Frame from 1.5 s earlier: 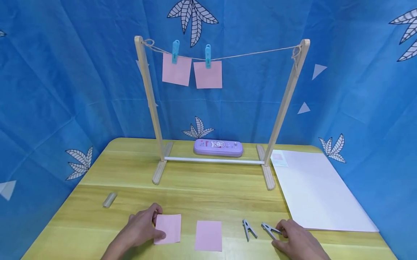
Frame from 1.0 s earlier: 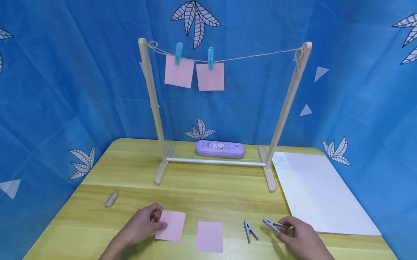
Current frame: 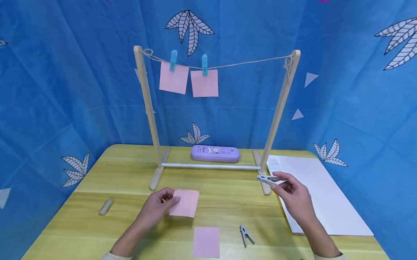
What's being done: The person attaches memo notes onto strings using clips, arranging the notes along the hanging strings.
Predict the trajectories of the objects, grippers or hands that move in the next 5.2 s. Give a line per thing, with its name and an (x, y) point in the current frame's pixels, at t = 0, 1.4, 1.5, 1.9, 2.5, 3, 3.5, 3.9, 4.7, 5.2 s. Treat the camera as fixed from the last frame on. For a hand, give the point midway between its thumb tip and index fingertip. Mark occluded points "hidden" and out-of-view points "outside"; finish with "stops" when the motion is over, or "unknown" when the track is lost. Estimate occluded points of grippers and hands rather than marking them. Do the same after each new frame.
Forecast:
pink square memo note: (184, 203) (211, 157) (212, 155) (214, 143) (220, 121) (227, 103) (232, 88) (232, 85) stops
gray clothespin: (267, 180) (267, 135) (268, 134) (267, 121) (261, 84) (252, 66) (247, 55) (238, 57) (232, 62) (230, 64)
left hand: (180, 196) (205, 148) (205, 147) (208, 140) (212, 115) (218, 98) (222, 86) (222, 83) (222, 80) (221, 79)
right hand: (272, 178) (273, 133) (273, 133) (273, 118) (266, 81) (258, 63) (251, 52) (241, 52) (233, 56) (230, 57)

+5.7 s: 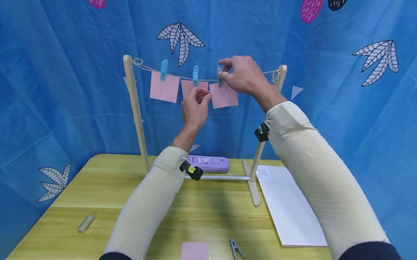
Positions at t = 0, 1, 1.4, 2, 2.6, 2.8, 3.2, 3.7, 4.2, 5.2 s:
gray clothespin: (235, 248) (235, 248) (235, 248) (235, 248) (235, 248) (235, 248) (235, 248) (235, 246) (236, 247) (239, 240)
left hand: (211, 93) (199, 129) (196, 142) (189, 161) (185, 180) (184, 189) (186, 207) (190, 237) (192, 241) (192, 240)
right hand: (221, 69) (232, 100) (232, 127) (235, 166) (237, 197) (236, 207) (234, 229) (236, 248) (238, 253) (246, 243)

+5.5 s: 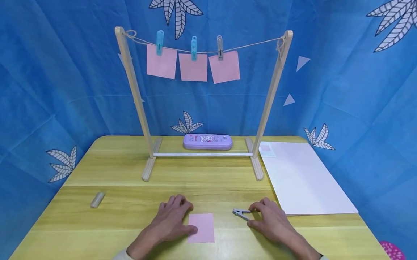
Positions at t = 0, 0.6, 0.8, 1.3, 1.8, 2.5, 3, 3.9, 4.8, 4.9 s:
pink square memo note: (201, 227) (201, 227) (201, 227) (201, 227) (201, 227) (199, 228) (200, 226) (197, 185) (209, 147) (212, 142)
gray clothespin: (242, 214) (242, 210) (242, 210) (242, 210) (243, 209) (240, 209) (240, 207) (251, 165) (267, 114) (267, 107)
left hand: (197, 218) (197, 219) (196, 220) (194, 223) (194, 229) (193, 229) (196, 220) (191, 179) (200, 145) (202, 140)
right hand: (248, 217) (248, 210) (248, 209) (248, 209) (249, 208) (247, 207) (246, 205) (257, 166) (274, 114) (275, 107)

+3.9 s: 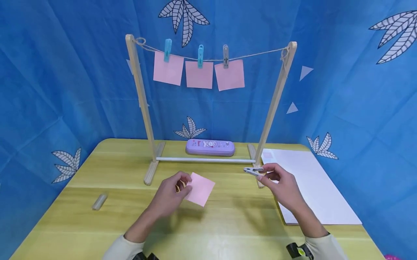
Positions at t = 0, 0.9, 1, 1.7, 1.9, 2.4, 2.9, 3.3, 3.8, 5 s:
pink square memo note: (199, 189) (212, 152) (215, 147) (229, 121) (234, 117) (244, 99) (253, 83) (256, 78) stops
gray clothespin: (253, 171) (270, 121) (271, 114) (277, 82) (274, 75) (271, 58) (265, 48) (260, 46) (259, 51) (257, 56)
left hand: (194, 184) (204, 150) (206, 145) (219, 121) (224, 115) (234, 98) (242, 83) (246, 78) stops
right hand: (260, 172) (277, 121) (278, 114) (284, 77) (285, 69) (280, 49) (273, 39) (266, 37) (262, 43) (259, 45)

